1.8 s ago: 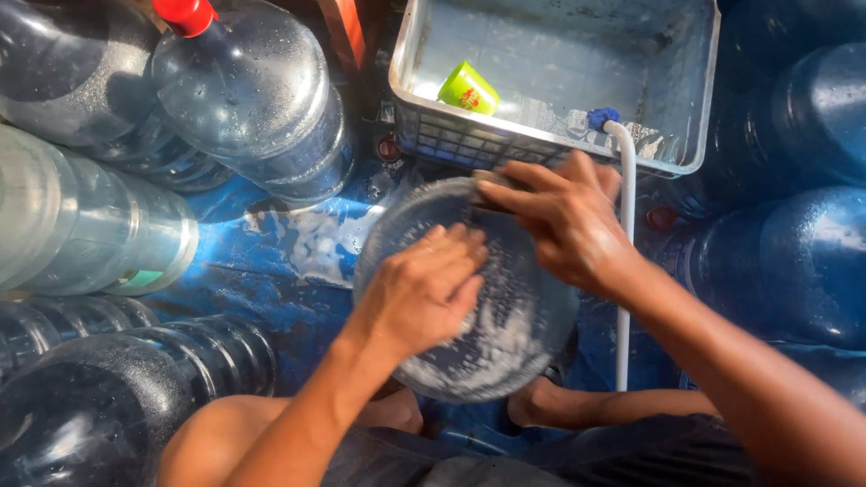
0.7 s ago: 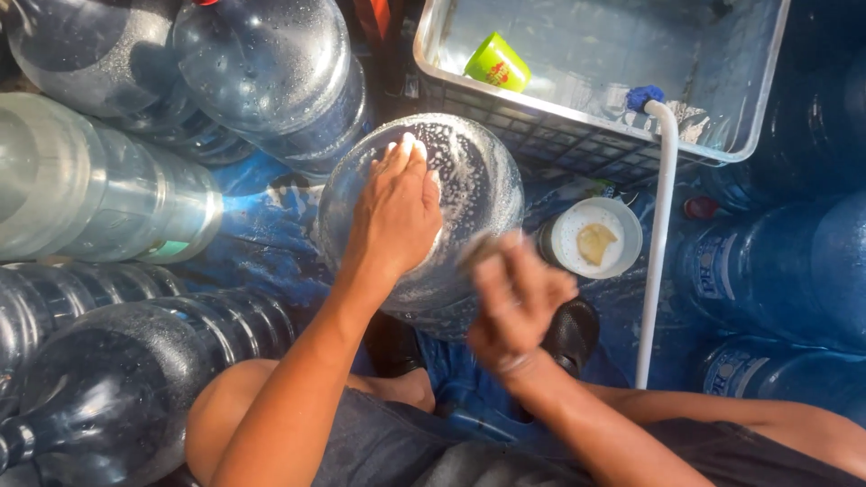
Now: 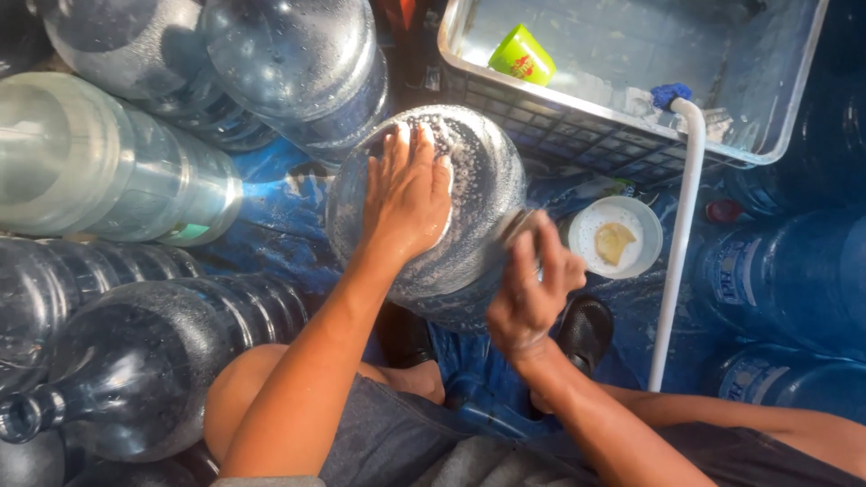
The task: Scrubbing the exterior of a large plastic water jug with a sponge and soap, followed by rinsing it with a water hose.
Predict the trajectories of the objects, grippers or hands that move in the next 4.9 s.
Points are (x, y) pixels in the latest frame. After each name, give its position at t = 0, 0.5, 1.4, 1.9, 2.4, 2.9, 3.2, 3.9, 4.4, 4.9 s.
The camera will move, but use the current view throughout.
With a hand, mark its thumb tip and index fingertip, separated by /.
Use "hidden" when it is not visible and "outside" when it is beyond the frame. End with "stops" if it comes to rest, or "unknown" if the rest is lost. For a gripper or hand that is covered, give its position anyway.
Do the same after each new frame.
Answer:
large clear blue water jug with Aqua label: (430, 214) (425, 218) (455, 229) (467, 233) (457, 229) (461, 239) (472, 249) (505, 254) (506, 254) (482, 223)
small scrubbing sponge: (516, 227) (508, 217) (566, 217) (532, 271) (535, 265) (571, 213) (577, 198) (510, 210) (513, 206) (556, 201)
left hand: (442, 159)/(422, 134) (438, 169)/(423, 140) (476, 202)/(499, 168) (490, 233)/(525, 206) (486, 229)/(516, 211) (496, 246)/(518, 232) (523, 268)/(544, 250) (459, 224)/(457, 193) (424, 208)/(435, 179) (391, 179)/(408, 153)
right hand: (521, 266)/(512, 235) (518, 282)/(513, 228) (587, 282)/(573, 220) (592, 344)/(518, 286) (542, 307)/(538, 270) (585, 251)/(583, 201) (599, 233)/(575, 184) (587, 245)/(497, 195) (595, 244)/(496, 200) (587, 252)/(556, 196)

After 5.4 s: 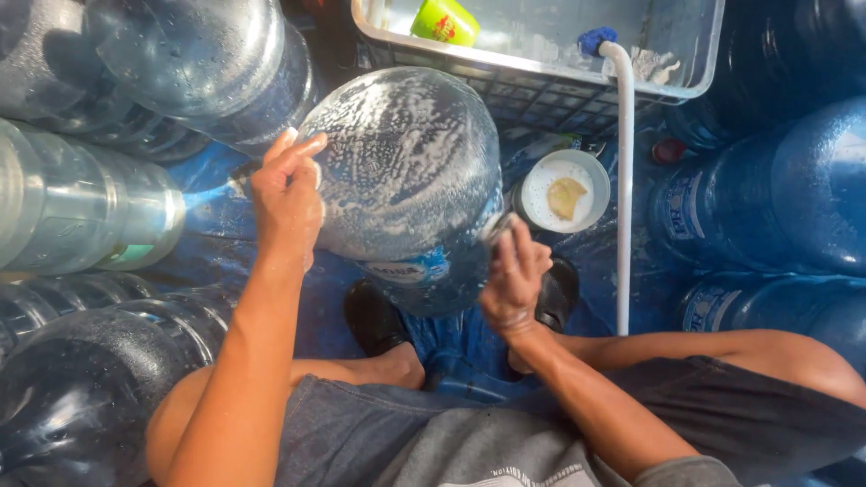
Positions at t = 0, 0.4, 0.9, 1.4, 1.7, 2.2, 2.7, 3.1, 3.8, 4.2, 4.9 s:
large clear blue water jug with Aqua label: (406, 187) (396, 183) (379, 185) (376, 184) (376, 178) (376, 186) (371, 187) (375, 189) (381, 191) (408, 186) (436, 199)
small scrubbing sponge: (498, 226) (500, 207) (452, 205) (425, 254) (404, 241) (412, 254) (389, 254) (406, 239) (495, 215) (578, 184) hidden
left hand: (304, 168)/(323, 140) (300, 170)/(321, 139) (346, 170)/(359, 141) (349, 173)/(356, 142) (350, 165)/(351, 136) (345, 170)/(349, 145) (331, 159)/(329, 144) (344, 172)/(349, 147) (359, 200)/(362, 167) (405, 225)/(411, 191) (409, 228)/(347, 150)
right hand: (506, 260)/(501, 228) (500, 233)/(506, 199) (455, 229)/(463, 192) (440, 281)/(416, 260) (414, 265)/(388, 247) (427, 282)/(403, 262) (411, 265)/(377, 266) (427, 258)/(392, 246) (499, 231)/(502, 196) (583, 203)/(584, 177) (506, 123)/(467, 120)

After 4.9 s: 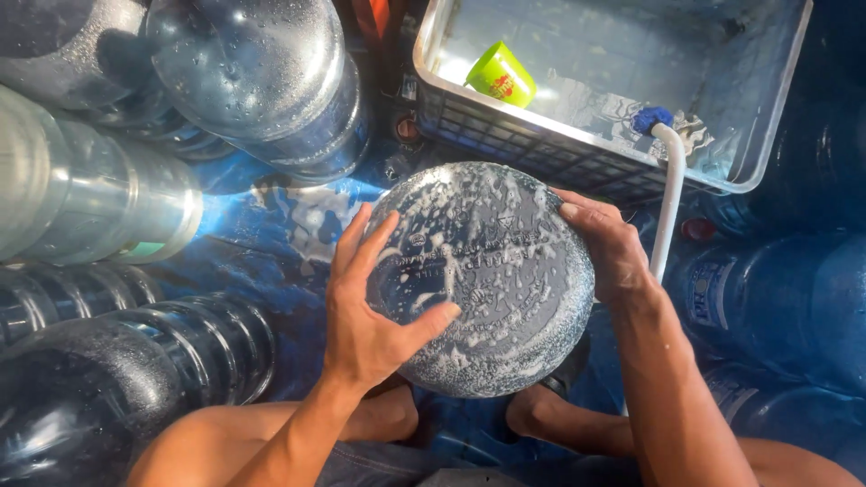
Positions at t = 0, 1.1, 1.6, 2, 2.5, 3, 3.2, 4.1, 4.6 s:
large clear blue water jug with Aqua label: (480, 279) (427, 236) (450, 249) (444, 267) (439, 251) (434, 242) (447, 250) (459, 242) (430, 216)
lime green plastic mug: (501, 76) (517, 36) (542, 87) (575, 118) (557, 151) (637, 36) (631, 90) (601, 152) (628, 166)
left hand: (450, 308)/(399, 217) (397, 261)/(343, 205) (407, 227)/(370, 181) (366, 193)/(358, 160) (344, 212)/(329, 184) (362, 221)/(322, 187) (377, 233)/(335, 172) (391, 217)/(356, 156) (356, 202)/(354, 187)
right hand: (566, 212)/(520, 195) (526, 52)/(530, 15) (560, 96)/(551, 69) (566, 137)/(595, 59) (527, 188)/(572, 115) (605, 75)/(628, 20) (611, 115)/(614, 81) (582, 179)/(648, 91) (580, 205)/(642, 129)

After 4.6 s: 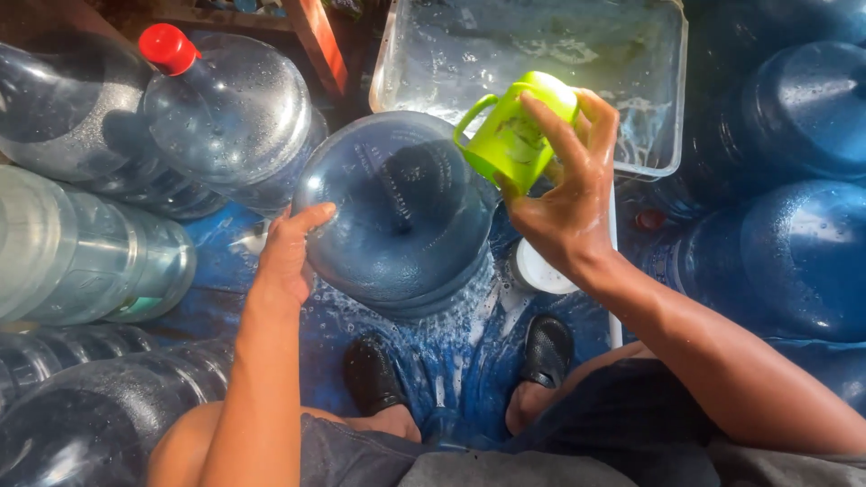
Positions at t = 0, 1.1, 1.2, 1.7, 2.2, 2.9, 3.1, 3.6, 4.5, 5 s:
large clear blue water jug with Aqua label: (396, 216) (439, 232) (439, 236) (432, 217) (455, 236) (484, 240) (482, 243) (500, 226) (400, 261) (403, 227)
lime green plastic mug: (520, 133) (527, 138) (507, 122) (521, 113) (547, 118) (557, 161) (557, 162) (678, 85) (523, 111) (494, 130)
left hand: (331, 209)/(330, 201) (389, 208)/(358, 173) (385, 209)/(358, 180) (355, 191)/(334, 175) (369, 237)/(350, 193) (387, 303)/(413, 307) (398, 301)/(427, 312) (354, 267)/(381, 270) (433, 226)/(405, 216) (449, 204)/(447, 176)
right hand: (504, 177)/(522, 104) (520, 135)/(524, 112) (514, 124)/(510, 103) (520, 126)/(544, 71) (545, 135)/(583, 79) (539, 190)/(569, 134) (543, 185)/(589, 123) (648, 101)/(664, 78) (503, 127)/(537, 82) (507, 131)/(499, 130)

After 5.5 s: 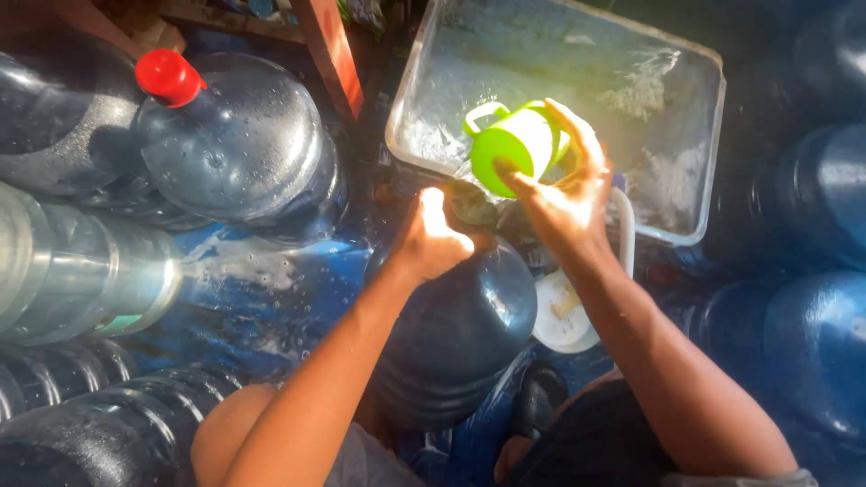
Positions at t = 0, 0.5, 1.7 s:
lime green plastic mug: (517, 149) (549, 119) (485, 168)
left hand: (482, 221)/(480, 205) (480, 234)/(474, 216) (465, 194)/(469, 190)
right hand: (497, 167)/(548, 104) (511, 146)/(565, 91) (487, 192)/(484, 162)

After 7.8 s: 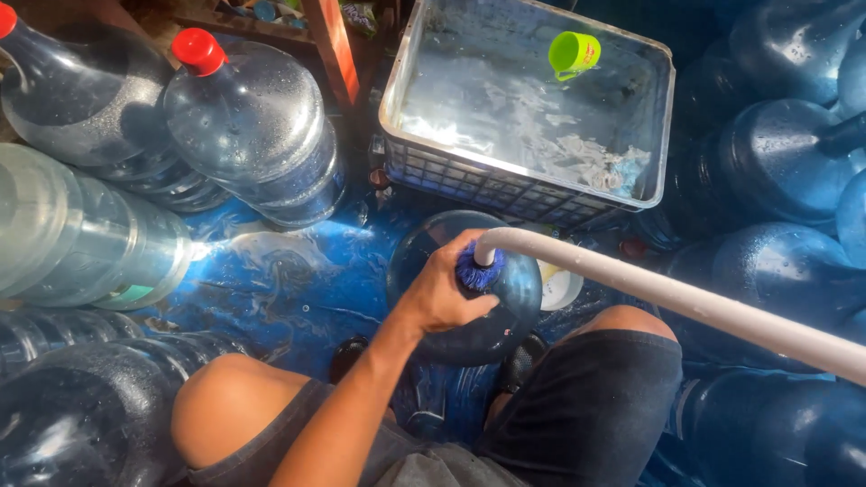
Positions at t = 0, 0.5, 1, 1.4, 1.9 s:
large clear blue water jug with Aqua label: (464, 288) (461, 292) (466, 305) (453, 302) (419, 298)
white pipe with blue brush head: hidden hidden (610, 292) (599, 261) (591, 311)
left hand: (488, 299)/(494, 244) (574, 247)/(581, 220) (519, 326)/(534, 290) (512, 308)/(516, 286) (527, 321)/(530, 287)

